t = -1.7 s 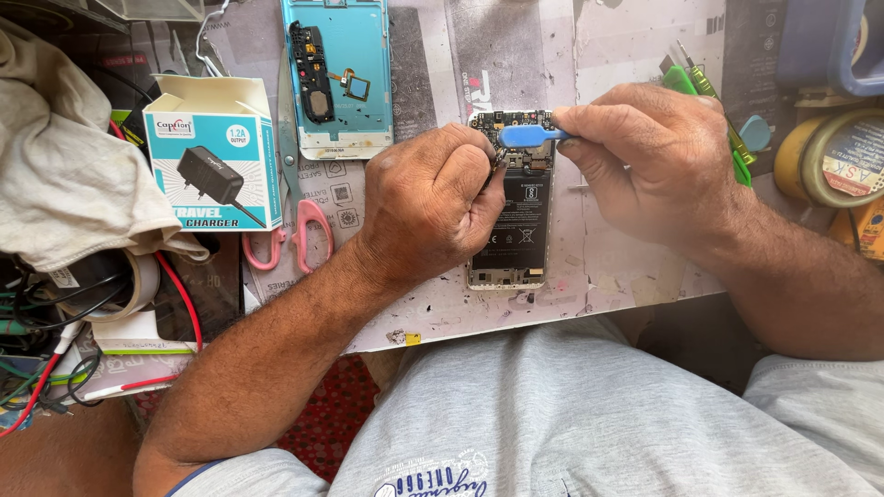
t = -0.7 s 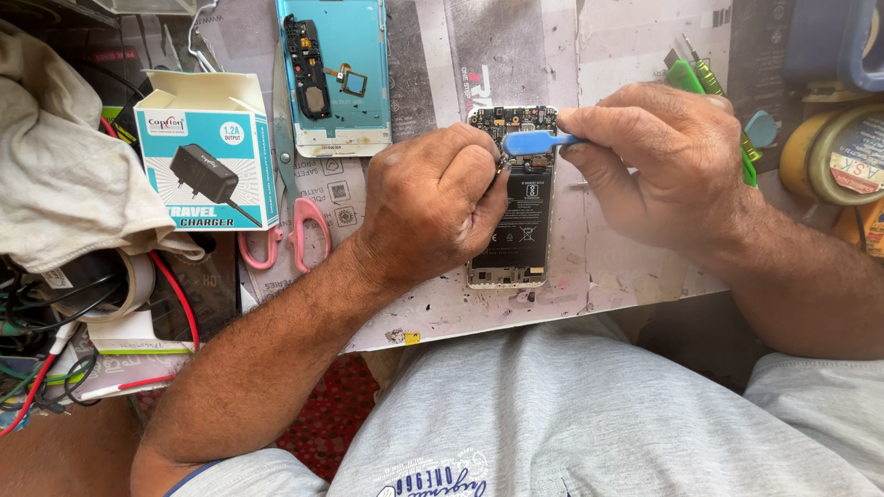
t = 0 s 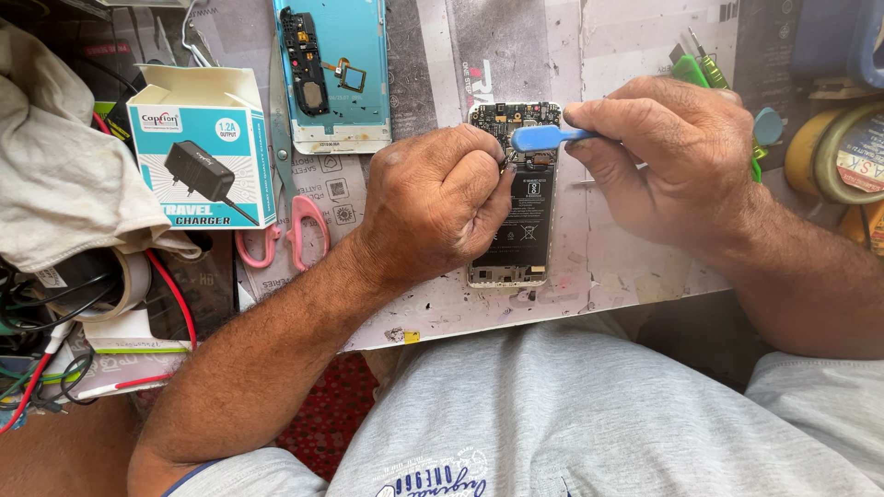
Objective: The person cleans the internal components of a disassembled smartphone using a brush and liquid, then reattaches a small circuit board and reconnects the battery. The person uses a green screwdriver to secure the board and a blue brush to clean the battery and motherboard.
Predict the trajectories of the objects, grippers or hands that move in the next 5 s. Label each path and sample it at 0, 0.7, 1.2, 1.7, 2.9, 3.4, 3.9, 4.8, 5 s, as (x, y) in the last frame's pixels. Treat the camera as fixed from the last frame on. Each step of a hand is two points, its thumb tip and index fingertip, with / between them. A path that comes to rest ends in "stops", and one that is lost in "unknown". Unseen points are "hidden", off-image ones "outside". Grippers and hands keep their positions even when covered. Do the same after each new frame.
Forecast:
blue toothbrush: (580, 134) (601, 121) (574, 161) (570, 153) (631, 88) (658, 77) (682, 157) stops
small circuit board: (507, 157) (514, 156) (509, 149) (504, 163) (507, 198) (495, 207) (498, 199) (520, 233) (523, 241)
left hand: (515, 170)/(486, 187) (509, 160)/(487, 182) (515, 159)/(484, 182) (518, 162)/(487, 185) (513, 198)/(479, 200) (513, 208)/(480, 210) unknown
right hand: (558, 136)/(579, 113) (587, 128)/(610, 110) (560, 157)/(577, 138) (554, 157)/(575, 131) (606, 110)/(622, 94) (638, 105)/(651, 89) (538, 212)/(523, 196) (545, 243)/(537, 219) (545, 251)/(537, 229)

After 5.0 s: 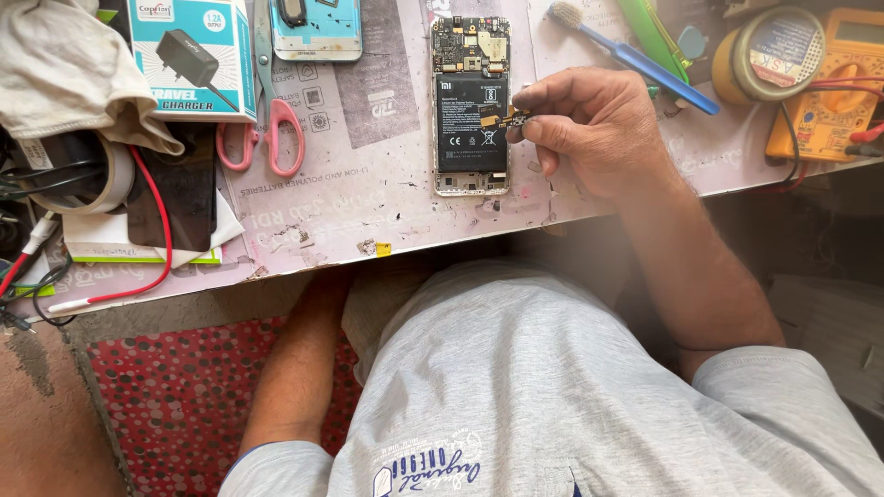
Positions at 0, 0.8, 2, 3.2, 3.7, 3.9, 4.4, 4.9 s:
small circuit board: (508, 120) (502, 141) (512, 144) (488, 127) (518, 137) (517, 166) (500, 219) (491, 222)
left hand: (372, 194)/(371, 199) (376, 191)/(377, 193) (402, 225)/(402, 222) (479, 128)/(485, 107) (437, 142)/(407, 80) (444, 185)/(421, 122) (464, 192)/(437, 145) (465, 194)/(447, 158)
right hand: (529, 127)/(520, 106) (527, 145)/(516, 125) (529, 143)/(527, 124) (497, 155)/(489, 102) (525, 147)/(515, 105) (518, 175)/(527, 143) (504, 229)/(513, 202) (505, 221)/(507, 210)

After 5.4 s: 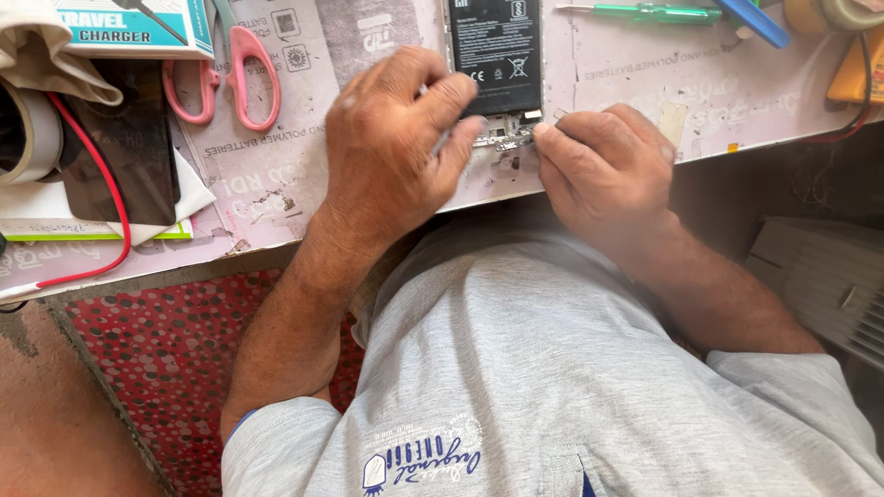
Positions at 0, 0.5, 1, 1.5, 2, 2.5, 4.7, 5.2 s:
left hand: (487, 125)/(471, 92) (497, 154)/(480, 120) (492, 149)/(479, 113) (492, 150)/(480, 112) (493, 151)/(479, 111) (488, 145)/(479, 112) (484, 143)/(447, 42) (454, 117)/outside
right hand: (539, 142)/(539, 130) (540, 137)/(536, 122) (545, 132)/(550, 122) (544, 132)/(555, 121) (543, 129)/(553, 120) (539, 131)/(546, 121) unknown

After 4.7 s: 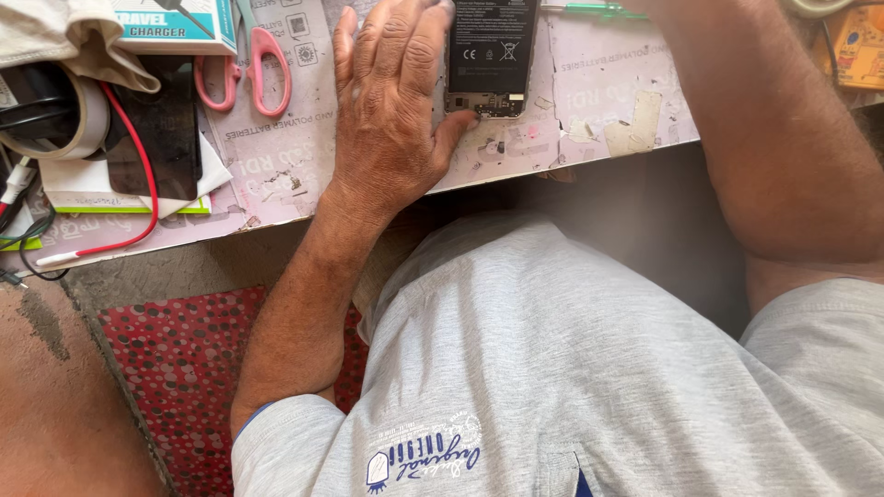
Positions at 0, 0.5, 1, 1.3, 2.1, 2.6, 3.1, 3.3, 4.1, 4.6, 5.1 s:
small circuit board: (490, 106) (485, 96) (474, 40) (462, 14) (461, 4) outside outside outside (438, 8) (434, 9) (442, 5)
opened smartphone with black battery: (492, 33) (486, 15) outside outside outside outside outside outside outside stops
left hand: (479, 116)/(442, 16) (451, 80)/outside (485, 25)/outside outside outside outside outside outside outside outside outside

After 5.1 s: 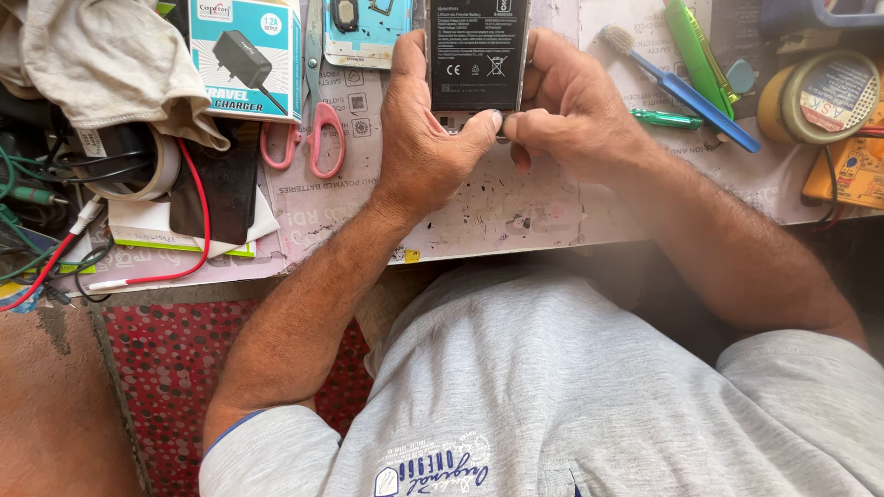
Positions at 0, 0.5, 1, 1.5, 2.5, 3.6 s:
small circuit board: (477, 126) (510, 175) (519, 189) (520, 198) (529, 201) (525, 203)
opened smartphone with black battery: (477, 47) (495, 105) (508, 110) (516, 120) (526, 121) (524, 127)
left hand: (491, 116)/(455, 37) (476, 150)/(438, 71) (490, 163)/(475, 103) (498, 180)/(488, 120) (504, 176)/(492, 113) (512, 192)/(496, 129)
right hand: (511, 121)/(491, 69) (542, 166)/(510, 128) (558, 183)/(519, 145) (550, 184)/(528, 158) (548, 182)/(529, 159) (542, 187)/(528, 164)

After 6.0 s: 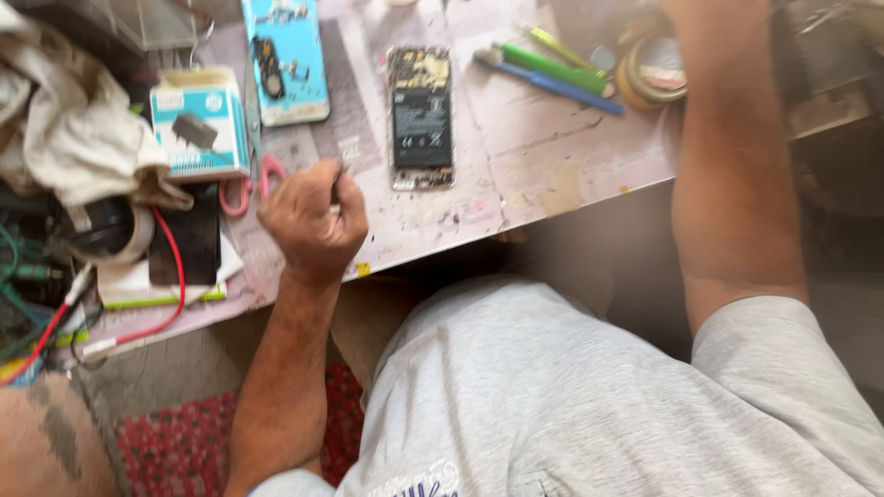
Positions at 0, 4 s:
small yellow-green screwdriver: (569, 52) (446, 58)
left hand: (340, 169)/(339, 168) (411, 97)/(405, 82)

